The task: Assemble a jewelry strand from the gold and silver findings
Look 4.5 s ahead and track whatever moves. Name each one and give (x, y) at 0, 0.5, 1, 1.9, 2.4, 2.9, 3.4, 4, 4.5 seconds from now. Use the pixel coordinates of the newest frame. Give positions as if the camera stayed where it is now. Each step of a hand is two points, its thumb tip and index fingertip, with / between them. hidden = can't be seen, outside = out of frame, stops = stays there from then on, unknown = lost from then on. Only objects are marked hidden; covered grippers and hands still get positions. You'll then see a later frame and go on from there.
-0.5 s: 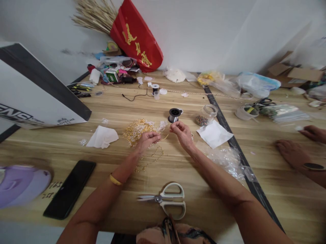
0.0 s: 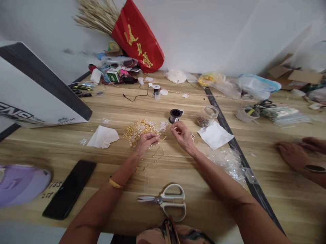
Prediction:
left hand: (161, 138)/(159, 138) (159, 136)/(157, 137) (159, 137)/(157, 138) (157, 137)/(156, 137) (161, 141)/(160, 141) (161, 141)/(160, 141) (161, 142)/(161, 142) (163, 145)/(164, 146) (159, 141)/(161, 141)
right hand: (171, 129)/(172, 131) (166, 133)/(167, 134) (166, 133)/(167, 134) (167, 134)/(168, 134) (165, 137)/(166, 137) (164, 140)/(164, 140) (167, 141)/(168, 141) (169, 144)/(169, 144) (169, 145)/(168, 145)

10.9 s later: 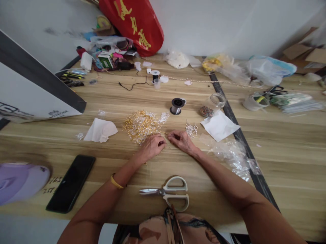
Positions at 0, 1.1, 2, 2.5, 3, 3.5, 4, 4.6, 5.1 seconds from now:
left hand: (165, 144)/(165, 146) (161, 137)/(162, 135) (166, 126)/(167, 128) (165, 125)/(165, 126) (158, 131)/(157, 130) (158, 134)/(156, 133) (159, 135)/(158, 134) stops
right hand: (170, 138)/(168, 139) (170, 138)/(169, 139) (170, 137)/(170, 138) (170, 137)/(170, 138) (170, 133)/(171, 134) (166, 134)/(167, 136) (163, 138)/(163, 139) stops

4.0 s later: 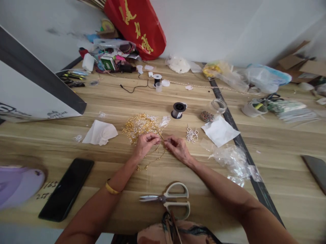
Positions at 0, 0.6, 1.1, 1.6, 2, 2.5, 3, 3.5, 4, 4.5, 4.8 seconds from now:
right hand: (165, 143)/(165, 143) (165, 143)/(165, 145) (166, 142)/(166, 144) (167, 141)/(167, 144) (176, 132)/(176, 135) (176, 132)/(176, 136) (169, 141)/(169, 142) (176, 132)/(176, 136) (174, 134)/(174, 137) (171, 137)/(171, 140) (168, 142)/(168, 144)

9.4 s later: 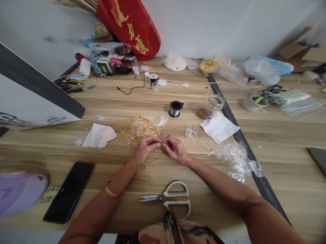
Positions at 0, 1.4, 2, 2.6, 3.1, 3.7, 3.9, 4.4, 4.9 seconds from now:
left hand: (162, 145)/(161, 142) (156, 144)/(158, 144) (158, 142)/(159, 144) (158, 139)/(156, 137) (159, 141)/(157, 138) (159, 141)/(158, 139) (159, 141)/(158, 138) (160, 141)/(161, 138) (160, 142)/(161, 138)
right hand: (163, 145)/(163, 146) (169, 132)/(171, 136) (169, 135)/(170, 137) (166, 140)/(166, 141) (165, 142)/(165, 144) stops

